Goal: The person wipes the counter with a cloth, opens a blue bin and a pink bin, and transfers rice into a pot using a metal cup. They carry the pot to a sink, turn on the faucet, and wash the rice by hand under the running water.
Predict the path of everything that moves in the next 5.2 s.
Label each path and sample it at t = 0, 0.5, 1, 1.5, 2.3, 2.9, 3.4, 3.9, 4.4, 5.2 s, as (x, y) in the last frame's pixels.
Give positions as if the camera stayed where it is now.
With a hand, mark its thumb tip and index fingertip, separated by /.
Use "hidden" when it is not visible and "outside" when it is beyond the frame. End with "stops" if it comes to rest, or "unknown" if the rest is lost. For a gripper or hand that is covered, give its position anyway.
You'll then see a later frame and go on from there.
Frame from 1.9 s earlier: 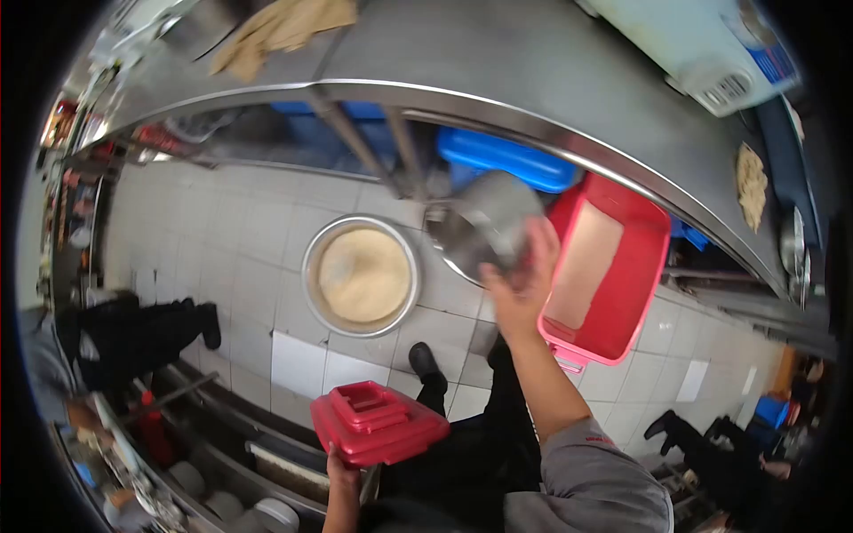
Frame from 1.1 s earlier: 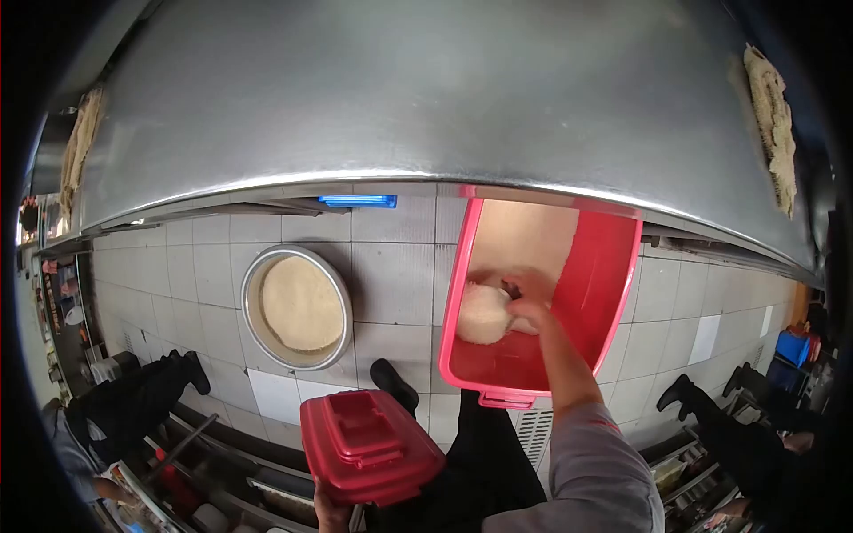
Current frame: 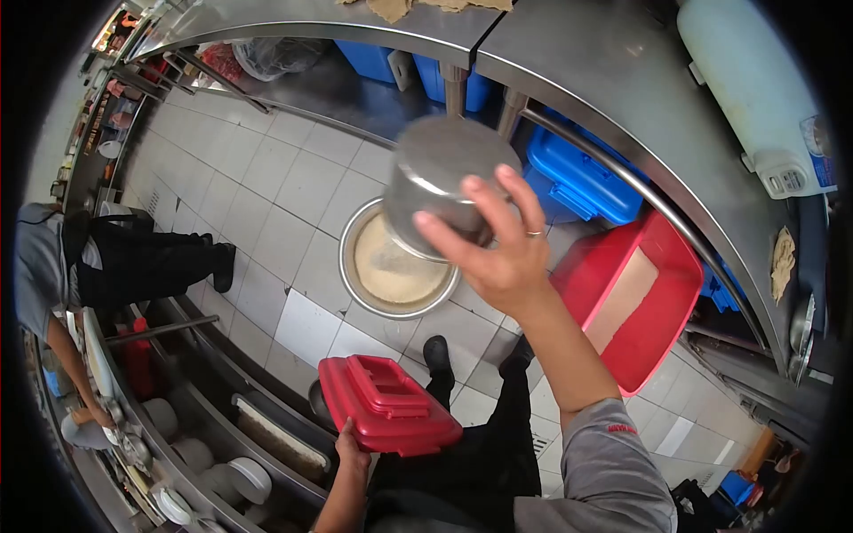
steel measuring cup: (446, 184) (612, 307) (561, 299) (565, 332) (472, 221) (607, 296) (566, 300) (568, 333) (583, 290) (435, 202)
pink bin lid: (386, 405) (407, 400) (452, 383) (443, 394) (385, 401) (410, 394) (454, 380) (441, 395) (393, 405) (347, 409)
left hand: (350, 418)/(356, 415) (363, 410)/(373, 405) (418, 396)/(412, 397) (407, 403)/(411, 398) (352, 414)/(361, 410) (374, 401)/(384, 393) (419, 395)/(422, 389) (402, 405)/(409, 398) (348, 419)/(362, 410) (295, 437)/(309, 429)
right hand: (465, 225)/(430, 218) (638, 315)/(665, 305) (601, 307)/(616, 286) (631, 335)/(629, 317) (488, 274)/(469, 237) (640, 314)/(667, 303) (602, 309)/(618, 289) (633, 333)/(629, 315) (629, 326)/(630, 281) (395, 285)/(364, 252)

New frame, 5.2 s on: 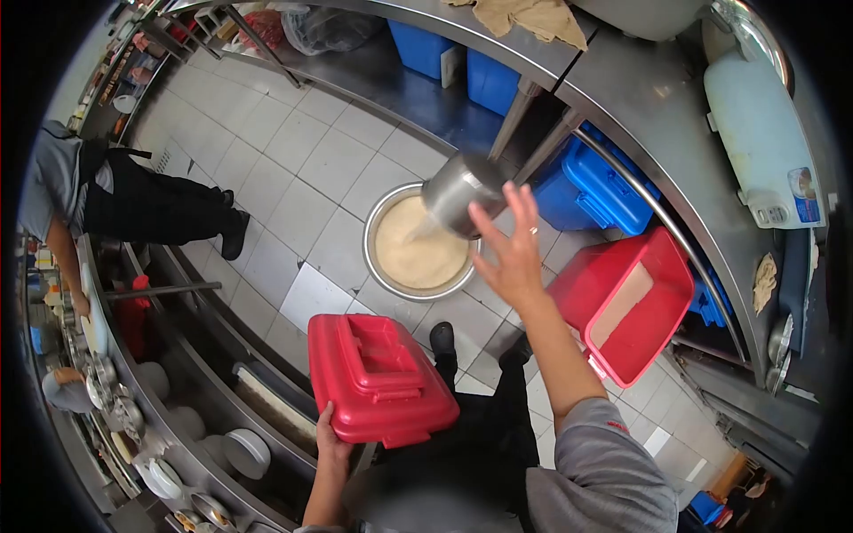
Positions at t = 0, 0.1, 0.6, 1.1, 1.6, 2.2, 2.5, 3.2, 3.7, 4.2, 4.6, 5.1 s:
steel measuring cup: (464, 195) (433, 233) stops
pink bin lid: (378, 377) (381, 372) (527, 310) (639, 317) (632, 320) (631, 317) (654, 296) (651, 242) (651, 242) (651, 242) hidden hidden
pink rice bin: (626, 305) (626, 305) (626, 305) (626, 305) (626, 305) (593, 343) (626, 308) (632, 257) (632, 257) (632, 257) hidden hidden
large metal rice pot: (421, 241) (421, 241) (421, 241) (421, 241) (421, 241) (421, 241) (421, 241) (421, 241) (421, 241) (418, 239) (418, 243) (348, 226)
left hand: (331, 401)/(343, 394) (330, 402)/(341, 395) (443, 383)/(446, 367) (596, 329)/(593, 307) (586, 346)/(580, 321) (721, 199)/(722, 168) (722, 200)/(721, 168) (571, 283)/(546, 263) (371, 329)/(367, 334) (378, 273)/(365, 279) (372, 279)/(372, 284) (294, 320)/(292, 315)
right hand: (489, 249)/(480, 215) (490, 276)/(491, 250) (591, 350)/(577, 348) (663, 356)/(666, 357) (643, 359)/(655, 352) (641, 338)/(660, 331) (666, 311)/(678, 304) (601, 284)/(598, 270) (486, 249)/(492, 251) (466, 224)/(474, 207) (462, 209)/(464, 205) (402, 125)/(409, 120)

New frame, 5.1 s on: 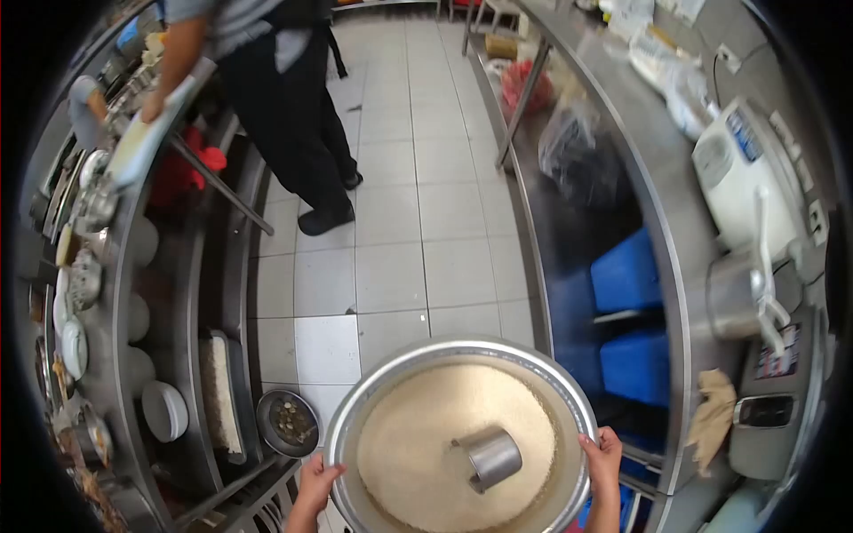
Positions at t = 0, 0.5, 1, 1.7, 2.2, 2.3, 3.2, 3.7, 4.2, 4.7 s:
large metal rice pot: (460, 446) (493, 212) (451, 31) outside outside outside outside outside outside (213, 1)
left hand: (342, 465)/(341, 454) (325, 228)/(321, 226) (350, 29)/(346, 36) outside outside outside outside outside outside (192, 6)/(191, 8)
right hand: (580, 436)/(586, 437) (631, 191)/(639, 195) (546, 10)/(553, 13) outside outside outside outside outside outside outside

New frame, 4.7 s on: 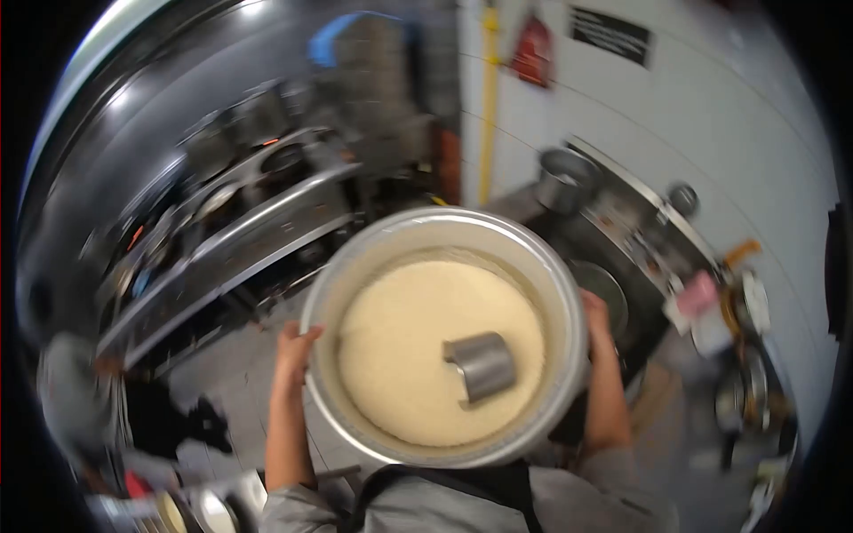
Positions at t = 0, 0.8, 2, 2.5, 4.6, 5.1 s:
large metal rice pot: (444, 337) (456, 285) (584, 309) (590, 308) (601, 308) (601, 308)
long brown cloth: (656, 397) (656, 397) (654, 399) (682, 376) hidden (655, 453)
left hand: (320, 327)/(315, 327) (355, 226)/(351, 222) (531, 230)/(519, 228) (524, 230)/(518, 228) unknown
right hand: (576, 299)/(567, 300) (551, 321)/(548, 321) (641, 394)/(654, 389) (706, 361)/(718, 361) unknown

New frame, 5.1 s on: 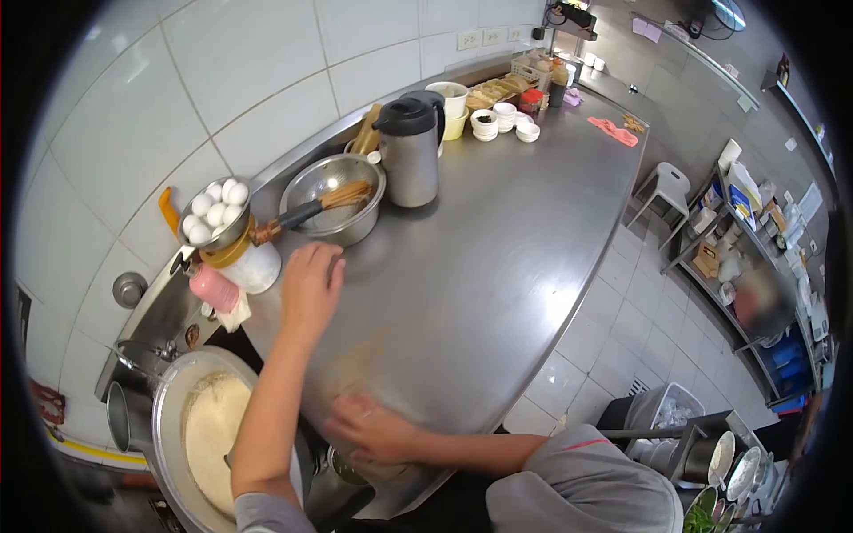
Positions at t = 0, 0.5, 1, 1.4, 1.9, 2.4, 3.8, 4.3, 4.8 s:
long brown cloth: (367, 406) (545, 231) (558, 155) (558, 155) (558, 155) (558, 155) (558, 155) (558, 155) (548, 177)
steel thermos jug with black top: (409, 149) (409, 149) (409, 149) (408, 147) (447, 130) (463, 125) (467, 112) (459, 117) (459, 117)
clear jar with gray lid: hidden (433, 115) (430, 113) (416, 111) (411, 117) stops
small steel container with bottle and utensils: (365, 139) (365, 139) (365, 139) (365, 139) (371, 156) (405, 201) (387, 153) stops
left hand: (336, 267)/(333, 253) (341, 232)/(337, 222) (413, 211)/(399, 186) (437, 174)/(392, 165) (413, 163)/(397, 151) (432, 209)/(418, 204) (401, 162)/(388, 160) (416, 185)/(400, 155) (439, 251)/(402, 230)
right hand: (358, 450)/(340, 414) (537, 231)/(526, 212) (449, 142)/(451, 122) (427, 135)/(438, 118) (474, 117)/(474, 112) (481, 125)/(497, 122) (484, 111)/(496, 114) (526, 161)/(529, 144) (496, 182)/(501, 167)

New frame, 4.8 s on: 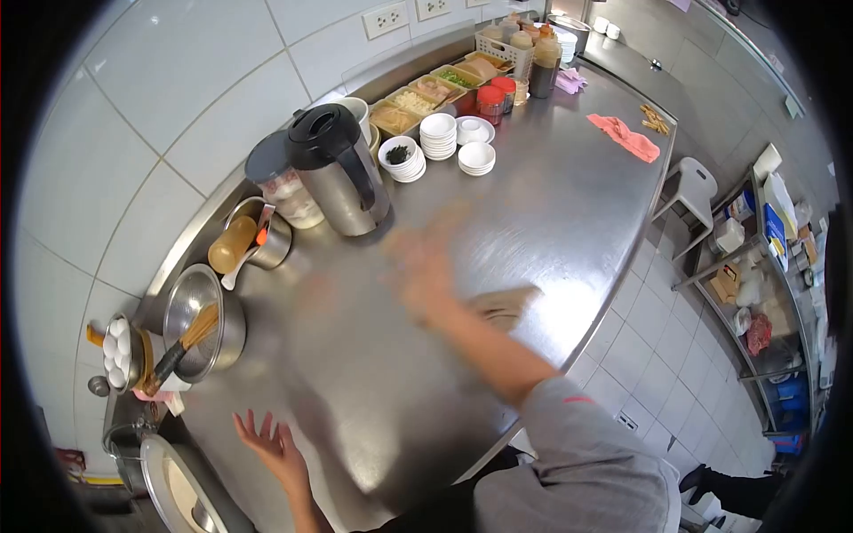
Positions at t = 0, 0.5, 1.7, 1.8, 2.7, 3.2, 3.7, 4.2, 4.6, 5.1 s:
steel measuring cup: (204, 517) (204, 517) (204, 517) (204, 517) (204, 517) (204, 517) (204, 517) (204, 517) (207, 520) (156, 483)
long brown cloth: (467, 286) (522, 341) outside outside (327, 480) stops
chrome faucet handle: hidden hidden (139, 432) (139, 432) (139, 432) (136, 430) (147, 414) (138, 428) stops
left hand: (282, 426)/(235, 413) (278, 396)/(229, 381) outside outside outside outside outside outside (181, 499)/(165, 484) (200, 514)/(187, 489)
right hand: (393, 280)/(406, 248) (485, 347)/(472, 324) outside (281, 513)/(264, 500) (142, 457)/(143, 459) (134, 430)/(134, 424) (145, 412)/(145, 408) (141, 463)/(141, 462) (198, 529)/(190, 498) (158, 492)/(154, 469)

